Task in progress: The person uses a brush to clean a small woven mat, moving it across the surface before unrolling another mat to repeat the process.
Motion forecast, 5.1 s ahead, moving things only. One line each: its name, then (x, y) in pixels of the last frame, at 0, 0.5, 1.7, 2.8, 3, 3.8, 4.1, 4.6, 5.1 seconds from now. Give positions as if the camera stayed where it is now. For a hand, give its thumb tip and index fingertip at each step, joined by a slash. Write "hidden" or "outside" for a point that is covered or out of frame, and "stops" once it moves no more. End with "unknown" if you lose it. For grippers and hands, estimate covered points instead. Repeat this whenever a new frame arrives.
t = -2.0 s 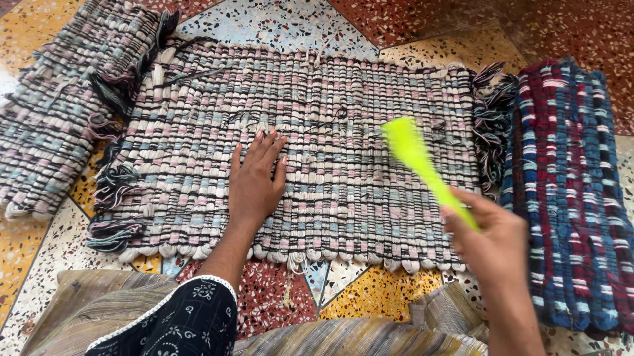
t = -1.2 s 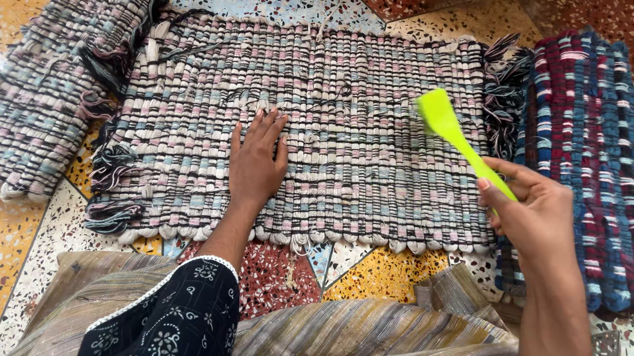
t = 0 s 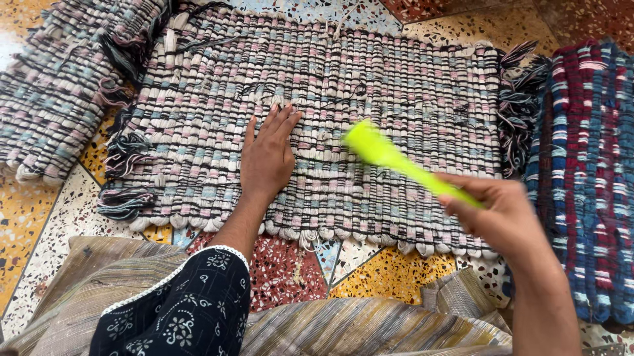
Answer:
lime green brush: (404, 165) (433, 139) (380, 142) (486, 128) (391, 139) (481, 120) (394, 128) (452, 124) (477, 126)
right hand: (442, 202)/(436, 180) (446, 179)/(454, 156) (405, 182)/(411, 160) (486, 158)/(498, 141) (416, 182)/(420, 161) (462, 160)/(480, 132) (410, 175)/(414, 146) (457, 168)/(471, 140) (482, 168)/(496, 143)

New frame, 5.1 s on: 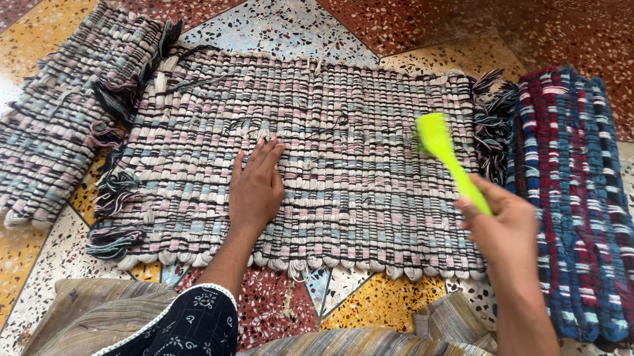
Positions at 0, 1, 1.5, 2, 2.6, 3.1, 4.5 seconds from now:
lime green brush: (450, 161) (474, 175) (435, 168) (390, 174) (363, 177) (362, 170) (443, 143)
flat pastel woven mat with black stripes: (299, 161) (299, 161) (299, 161) (299, 161) (299, 161) (299, 161) (294, 183)
left hand: (274, 171)/(280, 146) (270, 172)/(278, 148) (272, 172)/(278, 147) (272, 171)/(278, 146) (273, 173)/(280, 149) (274, 172)/(281, 149) (318, 169)/(308, 136)
right hand: (458, 201)/(470, 177) (478, 213)/(484, 192) (456, 214)/(458, 195) (421, 215)/(417, 194) (394, 216)/(393, 191) (386, 209)/(391, 183) (437, 177)/(452, 155)

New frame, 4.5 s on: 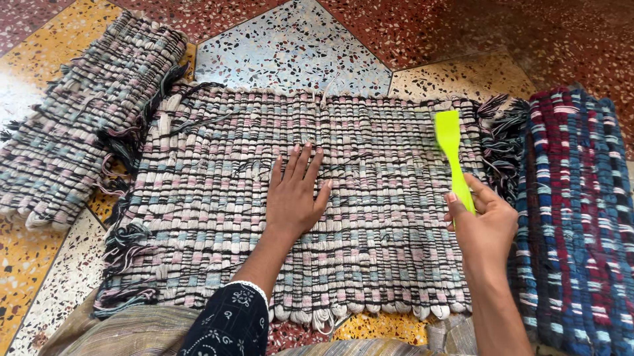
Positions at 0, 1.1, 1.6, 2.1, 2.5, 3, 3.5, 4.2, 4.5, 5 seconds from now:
lime green brush: (454, 160) (370, 177) (403, 176) (440, 178) (409, 179) (440, 171) (456, 168) (377, 156) (469, 153) (462, 151)
right hand: (448, 193)/(462, 172) (404, 216)/(404, 190) (426, 219)/(429, 196) (454, 210)/(465, 196) (425, 218)/(433, 197) (450, 206)/(461, 186) (458, 203)/(469, 180) (398, 201)/(401, 175) (449, 185)/(461, 161) (451, 184)/(463, 161)

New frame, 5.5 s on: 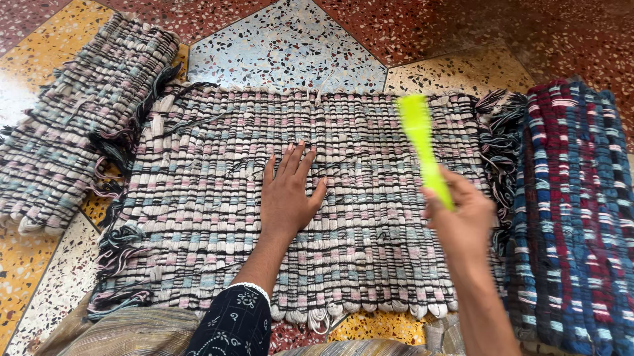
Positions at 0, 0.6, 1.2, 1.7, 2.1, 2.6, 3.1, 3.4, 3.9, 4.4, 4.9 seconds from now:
lime green brush: (424, 150) (344, 163) (417, 170) (469, 177) (427, 172) (451, 168) (452, 168) (399, 179) (446, 179) (429, 179) (454, 186)
flat pastel woven mat with black stripes: (302, 198) (302, 198) (302, 198) (302, 198) (302, 198) (302, 198) (302, 198) (301, 188) (276, 182) (274, 174) (274, 174)
left hand: (322, 181)/(311, 151) (322, 181)/(309, 150) (319, 180)/(308, 150) (319, 178)/(307, 149) (318, 178)/(306, 148) (319, 178)/(307, 148) (319, 174)/(307, 144) (319, 171)/(308, 141) (289, 161)/(282, 131) (296, 169)/(285, 139) (326, 203)/(316, 170)
right hand: (422, 192)/(430, 168) (373, 206)/(372, 180) (443, 210)/(440, 180) (492, 210)/(498, 196) (451, 206)/(454, 190) (472, 199)/(479, 184) (475, 199)/(481, 188) (435, 215)/(441, 199) (458, 214)/(467, 198) (430, 204)/(439, 193) (453, 219)/(465, 199)

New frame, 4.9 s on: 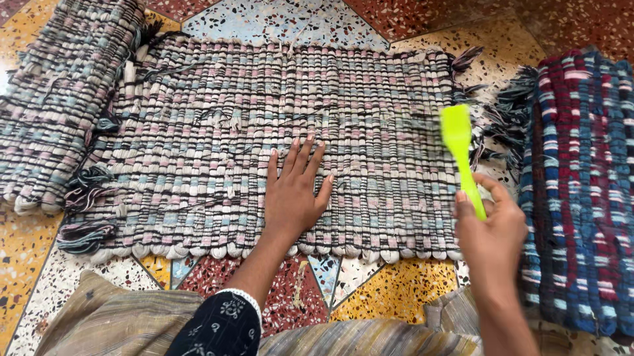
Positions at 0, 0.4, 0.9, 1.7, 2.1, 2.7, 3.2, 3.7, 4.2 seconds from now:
lime green brush: (463, 161) (427, 168) (428, 167) (383, 156) (481, 148) (376, 153) (359, 149) (359, 160) (377, 176)
right hand: (460, 196)/(474, 175) (434, 207)/(442, 185) (440, 204)/(448, 183) (400, 200)/(401, 173) (469, 187)/(477, 162) (395, 197)/(398, 163) (386, 192)/(387, 160) (387, 201)/(387, 169) (406, 223)/(401, 193)

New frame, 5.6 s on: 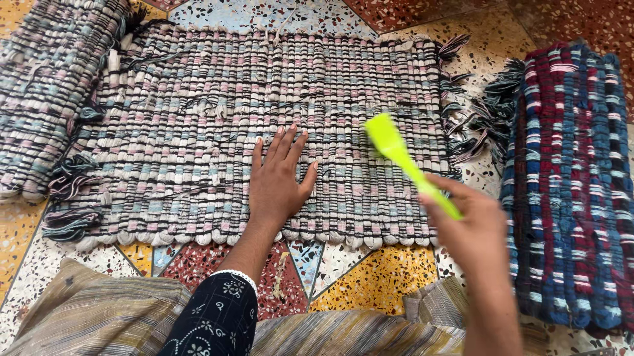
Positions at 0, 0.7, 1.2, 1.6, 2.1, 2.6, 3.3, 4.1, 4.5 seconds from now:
lime green brush: (407, 164) (471, 152) (441, 147) (477, 135) (466, 137) (454, 138) (390, 133) (328, 151) (318, 164)
left hand: (313, 165)/(302, 135) (313, 166)/(302, 135) (315, 166)/(304, 134) (313, 164)/(303, 132) (315, 164)/(304, 132) (316, 163)/(304, 133) (316, 163)/(304, 131) (267, 180)/(254, 142) (267, 180)/(253, 142)
right hand: (430, 198)/(438, 177) (455, 186)/(472, 160) (441, 185)/(454, 160) (460, 168)/(479, 146) (455, 166)/(470, 144) (444, 168)/(459, 148) (406, 174)/(411, 153) (350, 193)/(348, 169) (346, 209)/(342, 182)

